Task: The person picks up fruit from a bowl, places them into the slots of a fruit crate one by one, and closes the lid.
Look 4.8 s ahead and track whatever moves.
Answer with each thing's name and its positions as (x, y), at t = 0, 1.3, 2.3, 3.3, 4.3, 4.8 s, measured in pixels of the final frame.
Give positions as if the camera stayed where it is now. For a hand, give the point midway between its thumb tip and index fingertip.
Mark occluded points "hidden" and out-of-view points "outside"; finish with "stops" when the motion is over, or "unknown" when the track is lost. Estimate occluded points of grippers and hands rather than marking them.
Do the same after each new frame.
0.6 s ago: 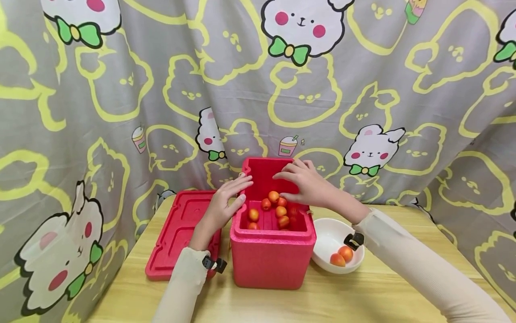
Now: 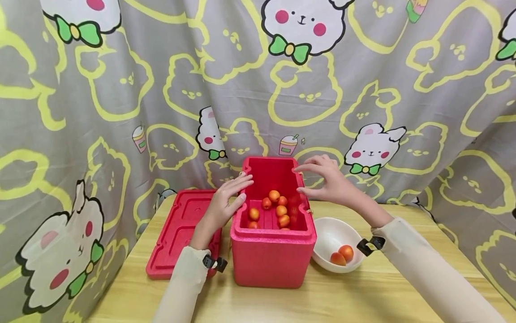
small orange-red fruit: (338, 259) (338, 259) (327, 250) (319, 241) (323, 217) (325, 198)
right hand: (299, 183) (336, 249) (330, 254) (320, 245) (324, 220) (326, 202)

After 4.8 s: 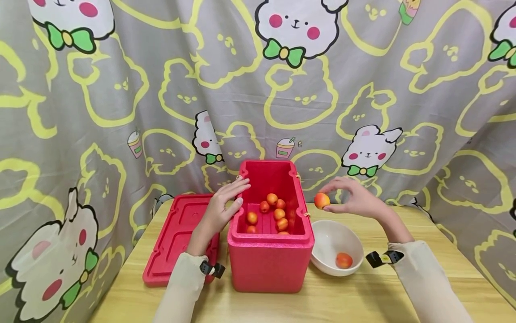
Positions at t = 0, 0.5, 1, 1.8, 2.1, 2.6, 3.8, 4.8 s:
small orange-red fruit: (322, 201) (321, 186) (307, 184) (289, 189) (283, 192) (277, 196) (272, 202) hidden
right hand: (323, 204) (323, 188) (310, 186) (290, 191) (284, 195) (279, 200) (274, 205) (271, 203)

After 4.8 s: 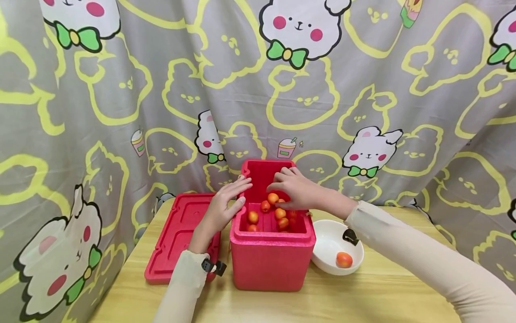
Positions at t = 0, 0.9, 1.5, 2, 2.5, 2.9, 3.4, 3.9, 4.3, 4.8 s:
small orange-red fruit: (343, 259) (343, 259) (343, 259) (343, 259) (343, 259) (344, 259) (335, 251) (331, 245) stops
right hand: (273, 202) (287, 187) (313, 194) (327, 222) (338, 246) (342, 253) (338, 250) (331, 247) stops

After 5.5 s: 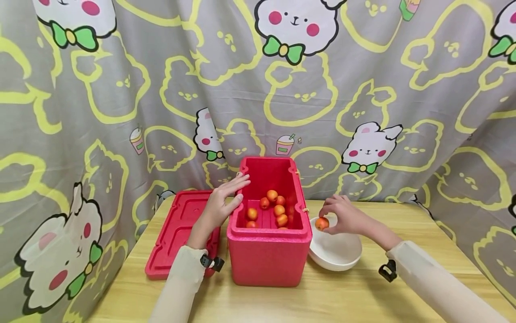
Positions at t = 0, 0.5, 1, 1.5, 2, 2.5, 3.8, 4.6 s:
small orange-red fruit: (322, 223) (323, 201) (324, 177) (312, 163) (293, 165) (278, 178) (258, 204) (258, 204)
right hand: (323, 227) (326, 204) (327, 180) (315, 165) (295, 166) (280, 180) (272, 194) (271, 185)

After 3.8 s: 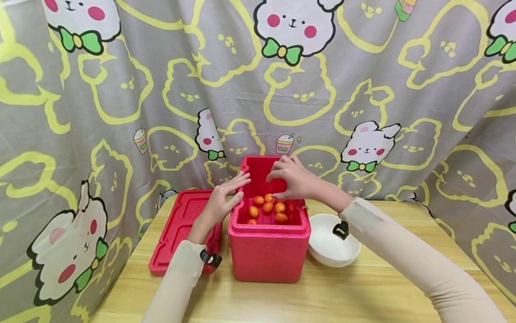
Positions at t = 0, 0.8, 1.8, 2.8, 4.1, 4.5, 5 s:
red foam crate lid: (186, 231) (186, 231) (186, 231) (186, 231) (185, 226) (181, 208) (176, 173)
left hand: (248, 188) (247, 187) (178, 194) (166, 218) (163, 221) (155, 205) (145, 174)
right hand: (271, 192) (271, 183) (192, 187) (204, 219) (208, 229) (203, 215) (199, 187)

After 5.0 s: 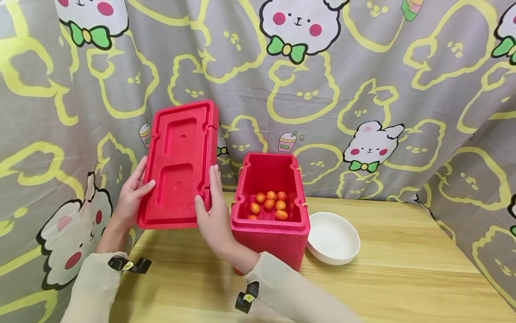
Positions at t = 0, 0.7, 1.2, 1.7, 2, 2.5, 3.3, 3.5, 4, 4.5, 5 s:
red foam crate lid: (180, 166) (241, 140) (274, 141) (275, 128) (276, 119) (280, 113) (269, 157) (269, 161) (269, 167) (268, 177) (269, 185)
left hand: (149, 168) (207, 140) (237, 139) (236, 133) (234, 132) (230, 127) (229, 142) (234, 149) (240, 154) (244, 163) (245, 170)
right hand: (202, 181) (276, 151) (308, 151) (314, 147) (319, 140) (321, 138) (320, 141) (312, 144) (304, 156) (298, 171) (298, 176)

